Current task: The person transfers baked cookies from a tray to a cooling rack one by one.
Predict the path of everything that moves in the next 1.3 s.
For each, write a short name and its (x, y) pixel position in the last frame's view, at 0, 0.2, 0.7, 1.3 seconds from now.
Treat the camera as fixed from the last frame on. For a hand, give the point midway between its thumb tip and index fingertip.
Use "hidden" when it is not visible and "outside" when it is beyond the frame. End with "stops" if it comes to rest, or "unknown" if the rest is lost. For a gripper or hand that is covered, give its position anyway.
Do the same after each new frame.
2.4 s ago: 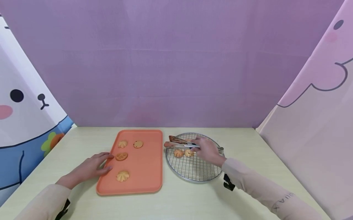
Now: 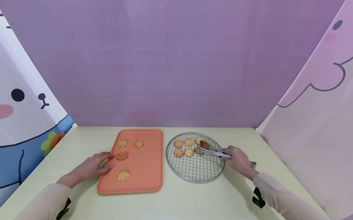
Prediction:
metal tongs: (220, 153) (219, 152) (210, 149) (193, 149)
right hand: (220, 155) (219, 154) (211, 151) (195, 150)

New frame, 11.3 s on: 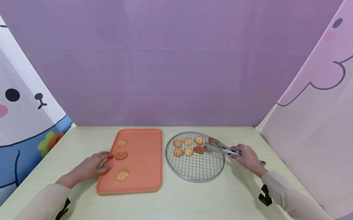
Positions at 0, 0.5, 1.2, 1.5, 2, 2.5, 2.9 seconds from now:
metal tongs: (229, 151) (229, 153) (228, 150) (222, 149) (209, 150) (197, 153) (187, 156)
right hand: (229, 153) (229, 154) (228, 151) (222, 152) (209, 152) (196, 154) (187, 157)

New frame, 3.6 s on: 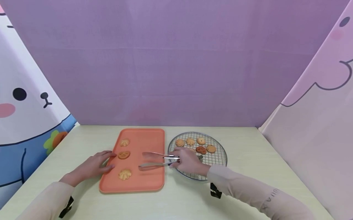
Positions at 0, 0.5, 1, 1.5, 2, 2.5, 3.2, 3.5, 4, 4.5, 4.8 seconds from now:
metal tongs: (166, 159) (155, 162) (149, 165) (147, 166) (147, 166) (147, 166) (148, 165) (150, 166) (150, 166) (152, 162) (155, 160)
yellow flower-shaped cookie: (125, 174) (125, 174) (125, 174) (125, 174) (125, 174) (125, 172) (127, 171) (127, 171) (128, 171) (129, 168) (132, 165)
right hand: (167, 161) (155, 164) (149, 167) (147, 168) (147, 167) (147, 167) (148, 167) (149, 167) (149, 167) (151, 165) (155, 162)

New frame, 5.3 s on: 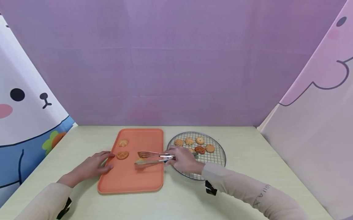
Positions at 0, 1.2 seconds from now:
metal tongs: (164, 157) (195, 155)
yellow flower-shaped cookie: (141, 161) (173, 155)
right hand: (163, 159) (195, 156)

